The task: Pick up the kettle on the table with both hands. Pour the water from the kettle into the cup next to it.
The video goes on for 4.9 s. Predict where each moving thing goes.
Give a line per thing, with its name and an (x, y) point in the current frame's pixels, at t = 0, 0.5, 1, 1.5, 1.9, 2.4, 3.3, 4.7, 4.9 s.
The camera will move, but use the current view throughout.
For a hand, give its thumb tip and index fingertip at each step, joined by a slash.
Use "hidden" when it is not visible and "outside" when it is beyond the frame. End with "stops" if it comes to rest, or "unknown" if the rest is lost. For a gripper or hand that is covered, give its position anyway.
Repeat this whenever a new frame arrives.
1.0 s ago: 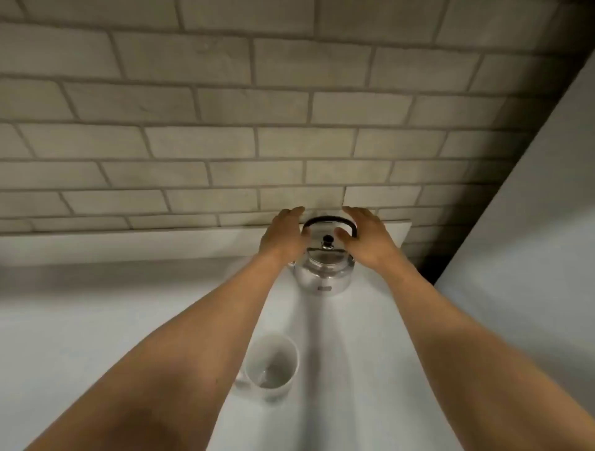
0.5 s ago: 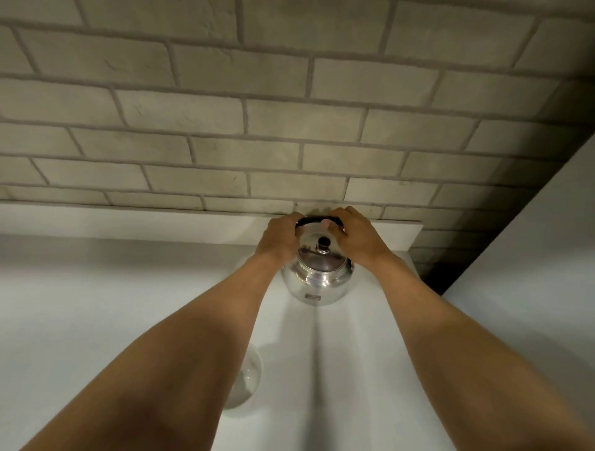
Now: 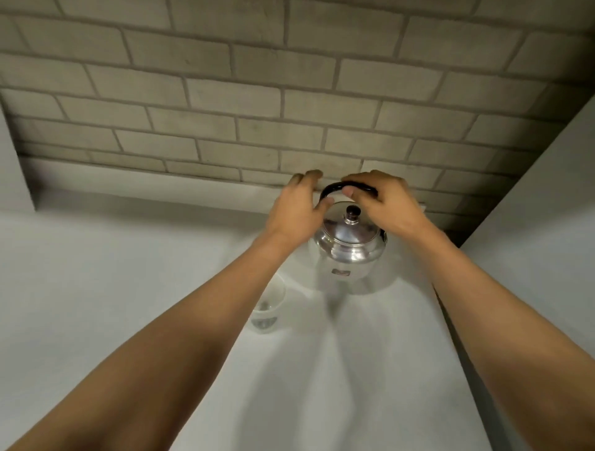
silver kettle with black handle: (349, 238) (347, 270) (348, 303) (343, 301) (341, 300) (343, 294) (349, 285) (343, 272) (343, 272)
left hand: (328, 197)/(320, 179) (351, 286)/(338, 244) (352, 317)/(340, 279) (346, 309)/(331, 273) (345, 306)/(329, 271) (350, 299)/(332, 265) (353, 291)/(332, 258) (347, 281)/(327, 251) (346, 281)/(326, 251)
right hand: (346, 187)/(339, 181) (345, 209)/(343, 203) (331, 248)/(331, 235) (298, 249)/(300, 236) (285, 253)/(290, 237) (279, 250)/(282, 237) (277, 247)/(281, 231) (268, 242)/(275, 225) (269, 240)/(275, 223)

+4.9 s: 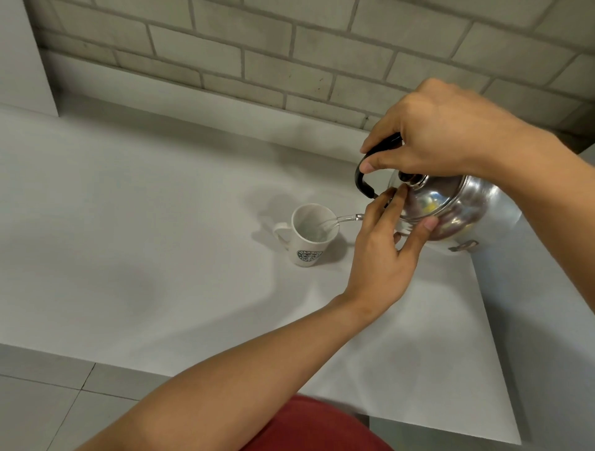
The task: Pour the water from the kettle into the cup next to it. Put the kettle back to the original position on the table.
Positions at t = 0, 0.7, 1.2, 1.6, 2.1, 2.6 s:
silver kettle with black handle: (446, 202) (426, 223) (425, 226) (403, 190) (378, 169) (371, 169)
left hand: (424, 218)/(401, 185) (415, 235)/(400, 201) (399, 192)/(393, 175) (395, 145)/(400, 140) (372, 129)/(374, 126) (364, 135)/(365, 128)
right hand: (356, 163)/(357, 146) (389, 167)/(389, 152) (442, 167)/(450, 151) (419, 143)/(420, 130) (416, 142)/(416, 129) (406, 144)/(405, 133)

